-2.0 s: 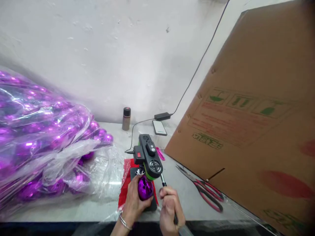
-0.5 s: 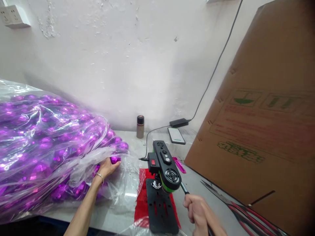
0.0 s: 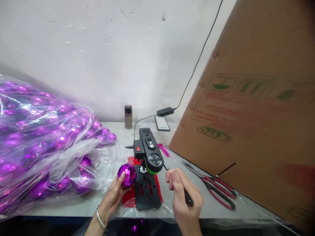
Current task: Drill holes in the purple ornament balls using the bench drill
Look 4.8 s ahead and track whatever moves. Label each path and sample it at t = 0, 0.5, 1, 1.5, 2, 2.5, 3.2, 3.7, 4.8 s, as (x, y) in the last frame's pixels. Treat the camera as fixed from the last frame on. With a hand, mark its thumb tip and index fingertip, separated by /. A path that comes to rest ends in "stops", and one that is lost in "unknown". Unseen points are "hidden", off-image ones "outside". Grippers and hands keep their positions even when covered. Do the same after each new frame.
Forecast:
bench drill lever handle: (178, 186) (179, 186) (179, 188) (179, 188) (180, 188) (180, 188) (177, 195) stops
purple ornament ball: (127, 175) (143, 186) (144, 188) (144, 188) (144, 187) (148, 188) stops
left hand: (124, 170)/(129, 170) (146, 194)/(137, 174) (146, 198)/(140, 176) (147, 197)/(141, 176) (149, 196)/(140, 174) (152, 196)/(145, 175) stops
right hand: (173, 172)/(168, 189) (174, 176)/(167, 191) (175, 178)/(168, 192) (174, 177)/(169, 193) (175, 179)/(170, 195) (176, 179)/(170, 195) (176, 189)/(168, 203) (176, 190)/(169, 204) (175, 190)/(167, 206)

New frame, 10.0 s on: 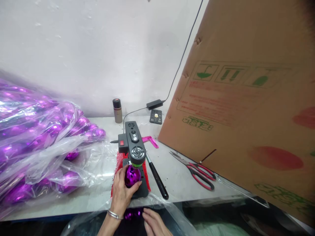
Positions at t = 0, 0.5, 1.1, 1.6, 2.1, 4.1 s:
bench drill lever handle: (157, 179) (157, 179) (159, 182) (160, 183) (155, 187) (160, 177)
purple ornament ball: (133, 176) (137, 177) (138, 177) (138, 177) (139, 177) hidden
purple ornament ball: (72, 154) (72, 154) (72, 154) (72, 154) (72, 154) (87, 150)
left hand: (136, 179)/(128, 165) (141, 182)/(131, 166) (143, 183)/(133, 166) (143, 183)/(133, 166) (143, 183)/(133, 166) (93, 147)/(90, 146)

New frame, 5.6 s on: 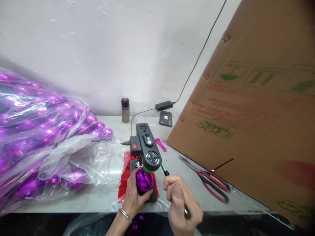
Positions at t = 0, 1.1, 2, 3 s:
purple ornament ball: (145, 180) (144, 181) (144, 181) (129, 188)
left hand: (149, 188)/(137, 170) (149, 188)/(139, 170) (149, 186)/(139, 169) (137, 189)/(126, 173)
right hand: (171, 184)/(168, 204) (176, 191)/(166, 207) (177, 190)/(166, 205) (178, 172)/(170, 196)

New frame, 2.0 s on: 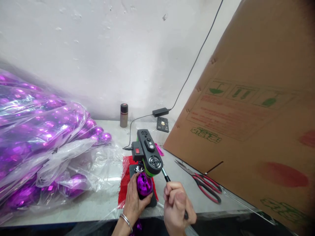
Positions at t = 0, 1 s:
bench drill lever handle: (174, 192) (179, 187)
purple ornament ball: (145, 185) (132, 190)
left hand: (148, 191)/(138, 174) (138, 194)/(126, 178)
right hand: (178, 191)/(168, 207) (181, 173)/(173, 197)

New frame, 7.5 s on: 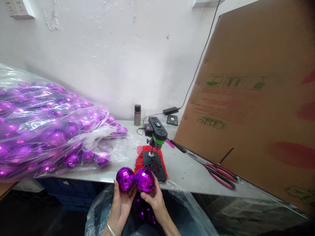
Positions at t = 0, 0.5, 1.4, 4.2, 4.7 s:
purple ornament ball: (125, 179) (119, 178) (106, 190) (117, 193) (120, 195)
purple ornament ball: hidden hidden (117, 212) (135, 202) (138, 202)
left hand: (118, 177)/(125, 172) (114, 179)/(119, 173) (103, 193)/(109, 190) (123, 197)/(108, 187) (128, 199)/(111, 187)

